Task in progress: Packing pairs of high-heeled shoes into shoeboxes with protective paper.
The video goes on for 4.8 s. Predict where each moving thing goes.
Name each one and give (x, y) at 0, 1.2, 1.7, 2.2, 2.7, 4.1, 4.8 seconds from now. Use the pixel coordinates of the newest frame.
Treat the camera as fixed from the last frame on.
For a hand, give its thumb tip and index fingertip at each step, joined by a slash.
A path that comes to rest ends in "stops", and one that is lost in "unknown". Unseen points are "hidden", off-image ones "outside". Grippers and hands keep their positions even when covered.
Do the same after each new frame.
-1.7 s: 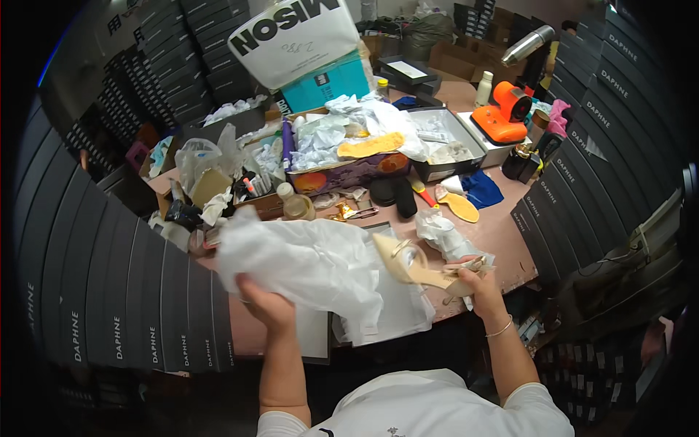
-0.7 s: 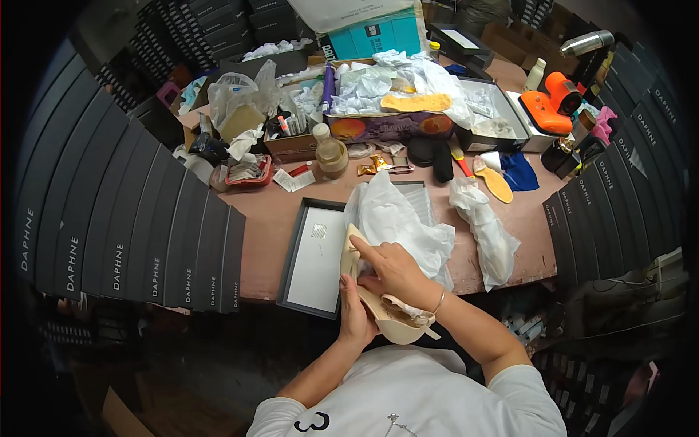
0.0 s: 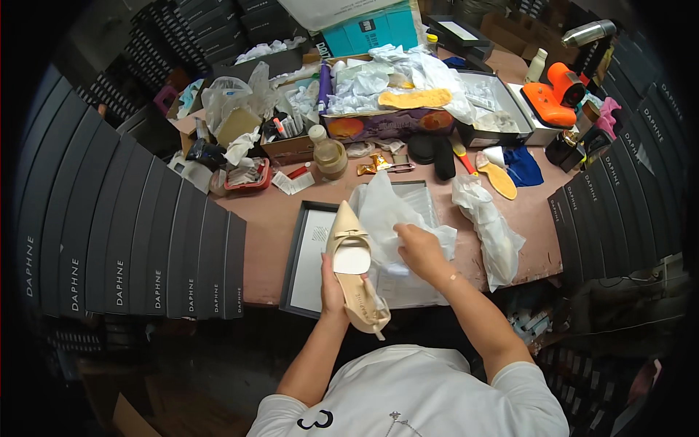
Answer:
cream high-heeled shoe: (356, 273) (357, 271) (328, 272) (351, 278) (354, 282) (364, 286) (357, 286)
white toe-shaping insert: (351, 260) hidden (405, 231) (405, 231) (408, 224) (369, 279) (348, 269)
left hand: (319, 255)/(354, 253) (317, 269)/(346, 250) (293, 286)/(327, 263) (315, 287)/(348, 267) (318, 269)/(356, 264) (331, 277)/(363, 268) (336, 275)/(364, 272)
right hand: (400, 251)/(396, 230) (337, 279)/(340, 258) (317, 307)/(315, 288) (336, 303)/(338, 287) (401, 247)/(412, 239) (387, 289)/(391, 285) (398, 262)/(398, 243)

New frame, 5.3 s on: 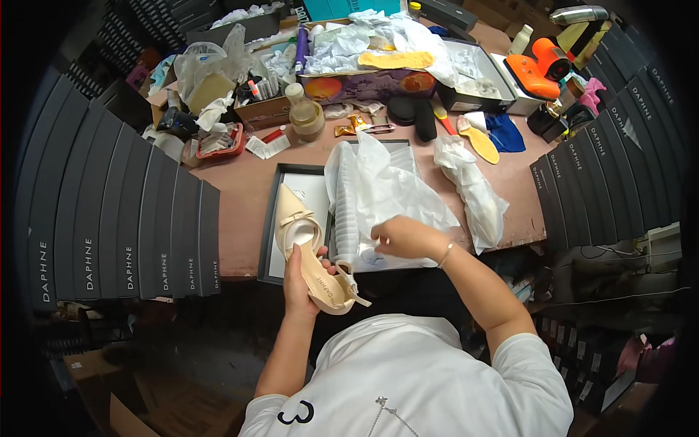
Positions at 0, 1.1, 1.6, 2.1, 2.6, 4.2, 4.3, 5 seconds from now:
cream high-heeled shoe: (310, 253) (350, 255) (334, 226) (302, 201) stops
cream high-heeled shoe: hidden hidden hidden hidden (315, 200) (361, 253) (360, 252) (359, 207)
white translucent shoe bag: (472, 190) (472, 190) (472, 190) (472, 148) (317, 191) (413, 163) stops
pale blue tissue wad: (371, 258) (342, 233) (307, 206) hidden hidden hidden hidden hidden
pale blue tissue wad: hidden hidden hidden hidden hidden (352, 240) (352, 240) (369, 231)
left hand: (296, 246)/(325, 249) (329, 250)/(355, 252) (296, 223)/(316, 225) (405, 238)/(398, 212) (324, 245)/(342, 234) (326, 240)/(355, 228) (325, 240)/(352, 228) (336, 199)/(340, 192)
right hand: (375, 255)/(366, 230) (341, 241)/(348, 193) (380, 224)/(392, 168) (459, 209)/(473, 176) (374, 258)/(378, 251) (354, 250)/(352, 229) (355, 251)/(353, 230) (375, 211)/(369, 189)

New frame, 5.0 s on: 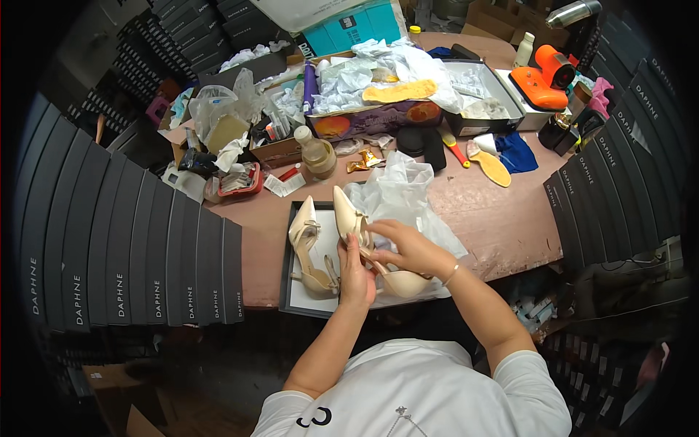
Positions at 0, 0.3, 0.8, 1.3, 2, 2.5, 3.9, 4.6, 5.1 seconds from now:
cream high-heeled shoe: (368, 243) (354, 263) (365, 285) (367, 285) (349, 278) (342, 306) (336, 273) (347, 293) (360, 282)
white toe-shaping insert: hidden (346, 249) hidden hidden (386, 224) (386, 224) (386, 224) (386, 224) (366, 266)
left hand: (346, 237)/(351, 228) (323, 246)/(356, 240) (331, 266)/(368, 258) (337, 266)/(369, 259) (301, 270)/(326, 251) (302, 255)/(305, 241) (288, 260)/(320, 245) (302, 268)/(331, 248) (314, 261)/(354, 247)
right hand: (383, 246)/(376, 225) (376, 247)/(378, 233) (362, 275)/(361, 264) (370, 273)/(366, 266) (310, 273)/(327, 275) (321, 323)/(312, 295) (392, 253)/(380, 242) (327, 271)/(323, 254) (390, 270)/(377, 259)

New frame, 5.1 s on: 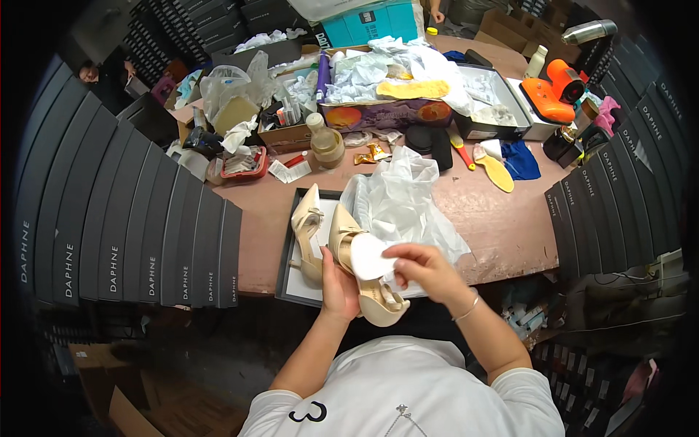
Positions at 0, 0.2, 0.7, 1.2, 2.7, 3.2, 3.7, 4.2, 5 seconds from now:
cream high-heeled shoe: (308, 235) (308, 235) (308, 235) (308, 235) (308, 235) (308, 233) (300, 232) (305, 271) (318, 270)
cream high-heeled shoe: (363, 273) (363, 281) (345, 280) (337, 282) (366, 285) (387, 269) (378, 251) (363, 255) (373, 261)
white toe-shaping insert: (371, 257) (354, 269) (331, 264) (327, 261) hidden hidden hidden hidden hidden
pale blue tissue wad: (386, 253) (386, 253) (386, 253) (382, 254) (362, 266) hidden hidden hidden hidden
left hand: (318, 248)/(359, 237) (359, 276)/(351, 254) (334, 259)/(358, 261) (318, 266)/(345, 270) (344, 266)/(385, 278) (303, 254)/(309, 238) (302, 249)/(307, 233) (327, 295)/(328, 281) (324, 284)/(337, 274)
right hand: (396, 263)/(383, 250) (366, 278)/(360, 266) (384, 233)/(386, 220) (383, 267)/(377, 241) (358, 266)/(366, 228) (391, 246)/(383, 230) (390, 262)/(376, 252) (371, 288)/(365, 280) (378, 287)/(370, 277)

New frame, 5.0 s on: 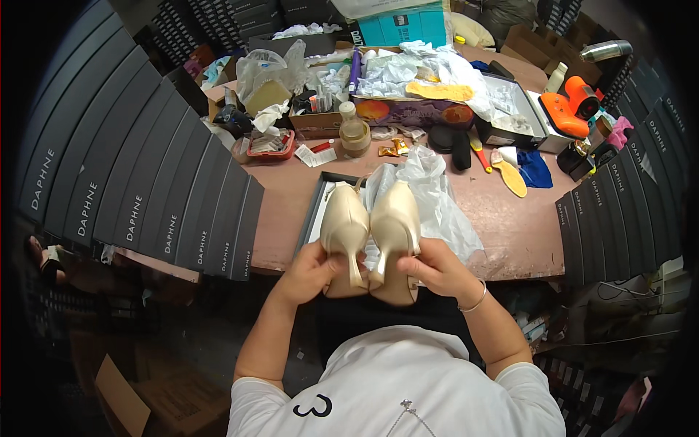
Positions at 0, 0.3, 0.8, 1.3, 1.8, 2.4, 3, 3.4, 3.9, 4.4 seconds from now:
cream high-heeled shoe: (344, 238) (351, 259) (343, 216) stops
cream high-heeled shoe: (394, 238) (393, 252) (443, 194) (350, 269) (482, 253) (476, 234) (453, 221) hidden hidden hidden
white translucent shoe bag: hidden hidden hidden hidden hidden hidden hidden (438, 222) (428, 224) (367, 197)
white translucent shoe bag: (435, 202) (435, 202) (435, 202) (435, 202) (421, 208) (420, 178) (426, 197) (520, 224) (513, 229) (513, 229)
left hand: (346, 255)/(358, 248) (340, 222)/(369, 229) (324, 205)/(326, 206) (295, 231)/(311, 219) (419, 155)/(407, 155) (378, 215)/(374, 215) (445, 279)/(466, 259) (475, 316)/(492, 289) (414, 277)/(424, 255) (354, 248)/(361, 238)
right hand: (398, 262)/(389, 254) (408, 222)/(381, 234) (445, 206)/(430, 184) (411, 304)/(385, 256) (521, 292)/(486, 269) (515, 237)/(480, 227) (487, 260)/(458, 234) (502, 245)/(511, 228) (459, 254)/(459, 241) (370, 109)/(371, 94)

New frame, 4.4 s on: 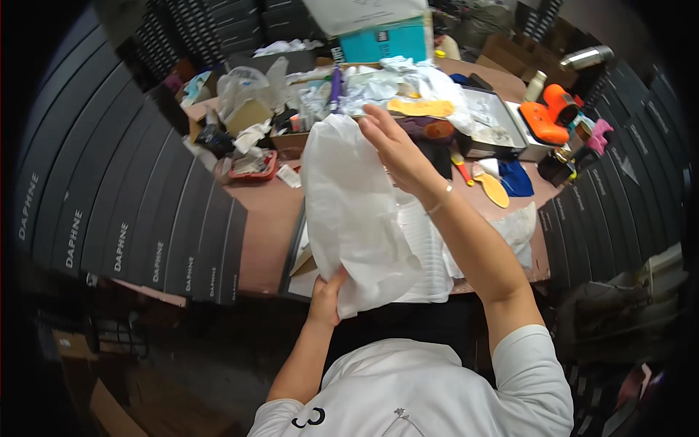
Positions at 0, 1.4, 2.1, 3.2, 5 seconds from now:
cream high-heeled shoe: (303, 260) (304, 272) (293, 300) (406, 272) (447, 282)
white translucent shoe bag: (355, 219) (305, 318) (306, 337) (368, 225) (450, 259)
left hand: (343, 268)/(348, 257) (319, 284)/(317, 266) (273, 292)/(294, 287) (336, 216)/(335, 207) (430, 309)/(419, 275)
right hand: (357, 130)/(357, 114) (354, 298)/(329, 258) (355, 348)/(330, 310) (435, 279)/(399, 270) (482, 265)/(456, 251)

